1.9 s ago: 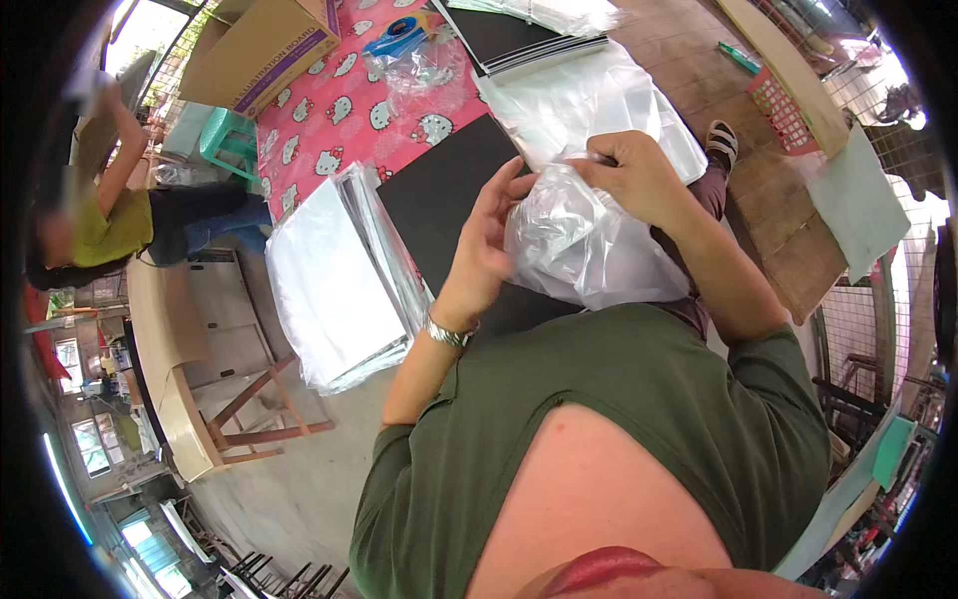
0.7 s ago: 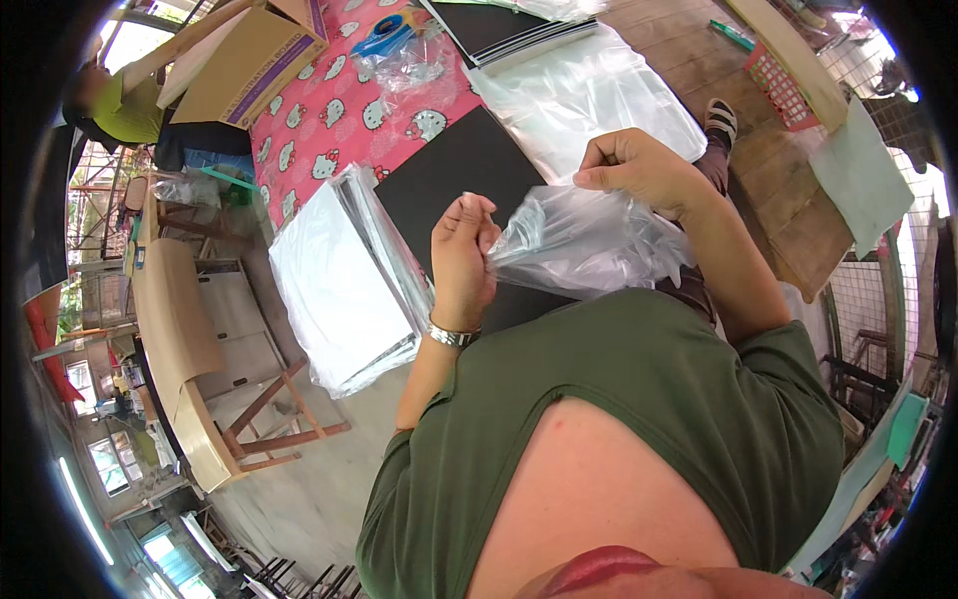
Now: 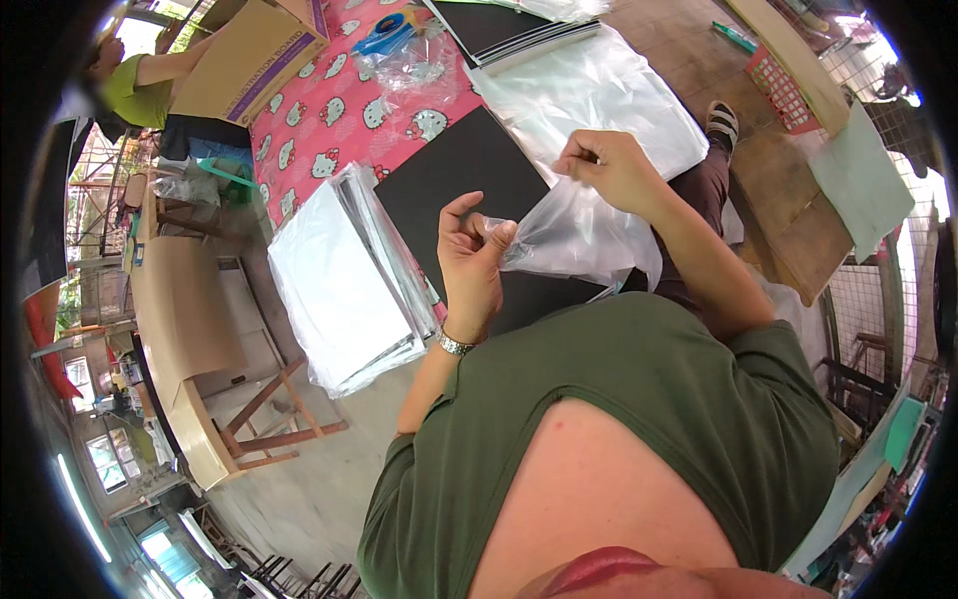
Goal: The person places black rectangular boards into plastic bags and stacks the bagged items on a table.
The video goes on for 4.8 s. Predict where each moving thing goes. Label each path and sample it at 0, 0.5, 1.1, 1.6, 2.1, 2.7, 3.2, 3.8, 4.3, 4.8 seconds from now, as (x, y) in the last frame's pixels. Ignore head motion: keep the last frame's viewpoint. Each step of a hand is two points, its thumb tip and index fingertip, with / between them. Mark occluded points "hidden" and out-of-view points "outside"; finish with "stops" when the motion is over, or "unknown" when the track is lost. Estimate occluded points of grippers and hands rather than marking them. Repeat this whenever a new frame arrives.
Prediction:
clear plastic bag: (581, 237) (557, 226) (546, 225) (500, 221) (507, 192) (426, 155) (428, 152) (445, 133) (383, 136) (515, 362)
black board with white back: (486, 183) (486, 183) (486, 183) (486, 183) (486, 183) (486, 183) (486, 183) (510, 225) (428, 206) (523, 363)
left hand: (509, 224)/(482, 194) (479, 234)/(461, 204) (454, 228)/(459, 227) (424, 276)/(427, 245) (454, 280)/(458, 265) (350, 200)/(359, 194) (368, 188)/(370, 186) (392, 162)/(387, 170) (220, 216)/(241, 232) (410, 369)/(404, 381)
right hand: (561, 164)/(573, 168) (525, 181)/(530, 184) (509, 168)/(508, 175) (578, 72)/(567, 93) (540, 66)/(521, 77) (495, 97)/(481, 94) (487, 106)/(480, 94) (496, 105)/(501, 101) outside/(483, 3) (632, 278)/(602, 262)

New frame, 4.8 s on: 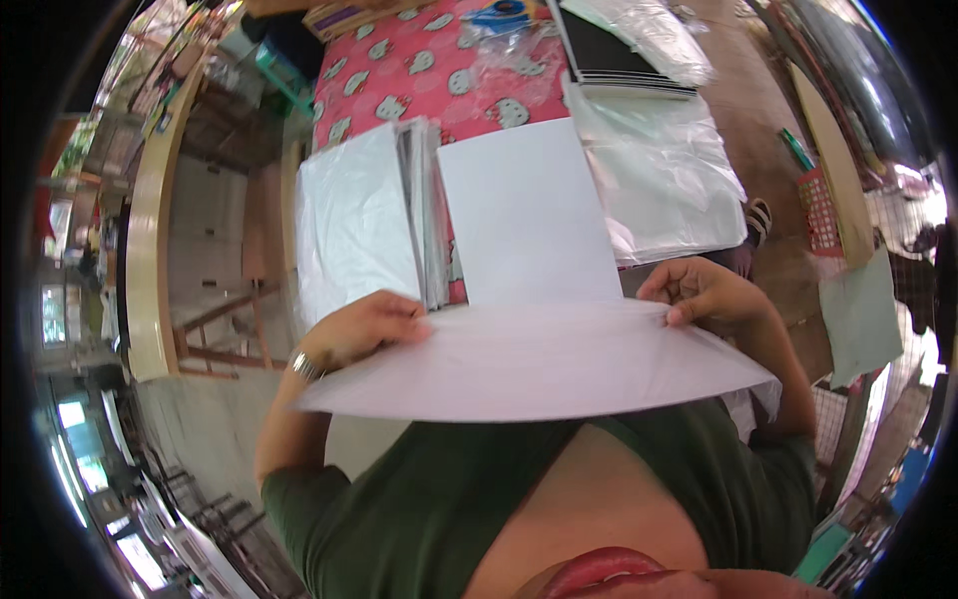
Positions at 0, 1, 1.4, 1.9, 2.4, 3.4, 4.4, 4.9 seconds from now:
clear plastic bag: (539, 359) (567, 260) (446, 158) (342, 208) (349, 218) stops
black board with white back: (539, 364) (555, 265) (451, 174) (342, 224) stops
clear plastic bag: (659, 172) (659, 172) (659, 172) (659, 172) (659, 172) (666, 174) (645, 267) (619, 277)
left hand: (427, 333)/(416, 343) (478, 311)/(479, 301) (422, 254)/(423, 253) (301, 283)/(289, 264) (317, 282)/(296, 267) (635, 249)/(646, 216) (593, 247)/(586, 243) (602, 236)/(589, 239)
right hand: (670, 319)/(644, 297) (633, 276)/(627, 269) (582, 220)/(580, 204) (636, 223)/(637, 206) (650, 209)/(651, 204) (635, 256)/(647, 238) (640, 212)/(631, 205) (631, 175)/(623, 182)

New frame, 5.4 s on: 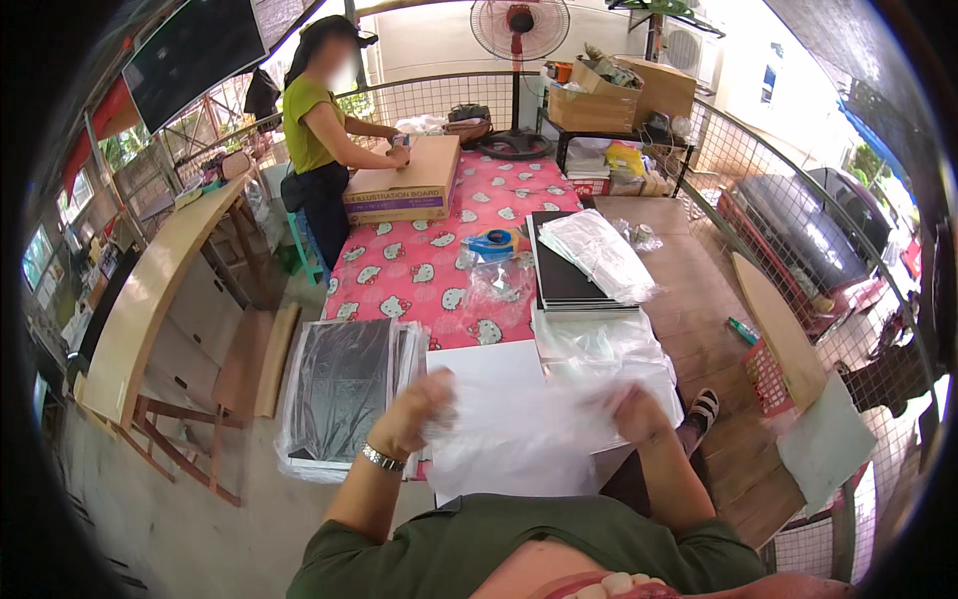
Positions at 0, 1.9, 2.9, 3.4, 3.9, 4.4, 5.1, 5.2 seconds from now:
clear plastic bag: (524, 431) (480, 370) (518, 525) (500, 555) (518, 538) (360, 347) (384, 399) (384, 399)
black board with white back: (491, 392) (492, 445) (521, 523) (502, 553) (519, 537) (357, 349) (383, 400) (383, 400)
clear plastic bag: (602, 347) (602, 347) (602, 347) (602, 347) (602, 347) (602, 347) (600, 378) (604, 380)
left hand: (451, 391)/(459, 389) (409, 358)/(411, 356) (409, 448)/(403, 452) (423, 437)/(422, 442) (442, 457)/(451, 457) (304, 426)/(298, 418) (469, 428)/(470, 407) (537, 445)/(537, 407)
right hand: (617, 391)/(610, 394) (523, 345)/(522, 342) (587, 451)/(574, 445) (572, 442)/(569, 439) (563, 455)/(555, 446) (520, 440)/(515, 422) (591, 403)/(590, 400) (569, 413)/(572, 412)

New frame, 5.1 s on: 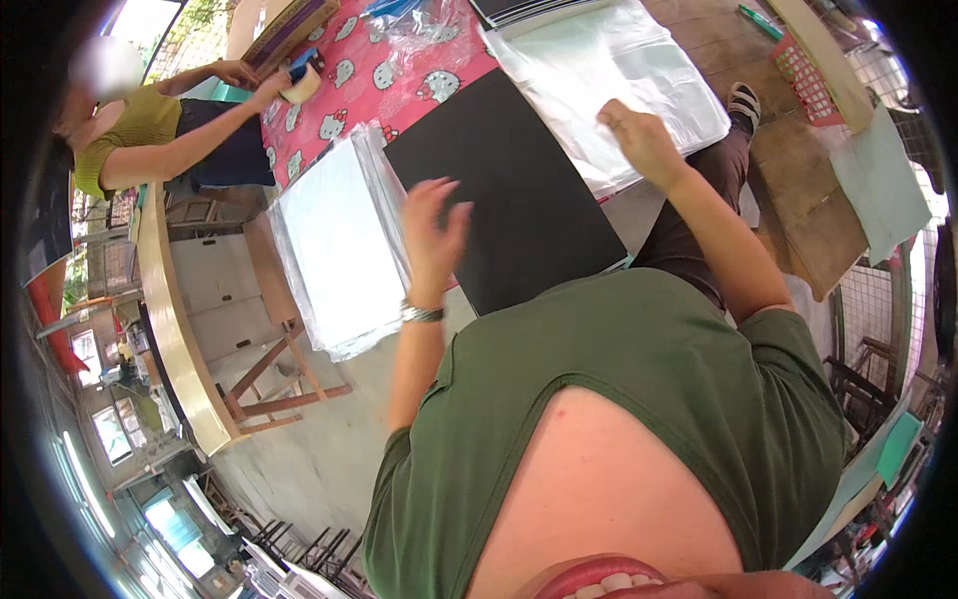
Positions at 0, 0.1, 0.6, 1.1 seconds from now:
clear plastic bag: (606, 87) (611, 90) (588, 210) (573, 210)
left hand: (467, 209)/(454, 185) (557, 199)/(535, 151) (496, 161)/(521, 162) (508, 179)/(489, 186)
right hand: (608, 121)/(606, 117) (582, 146)/(586, 142) (574, 145)/(586, 155) (570, 147)/(579, 164)

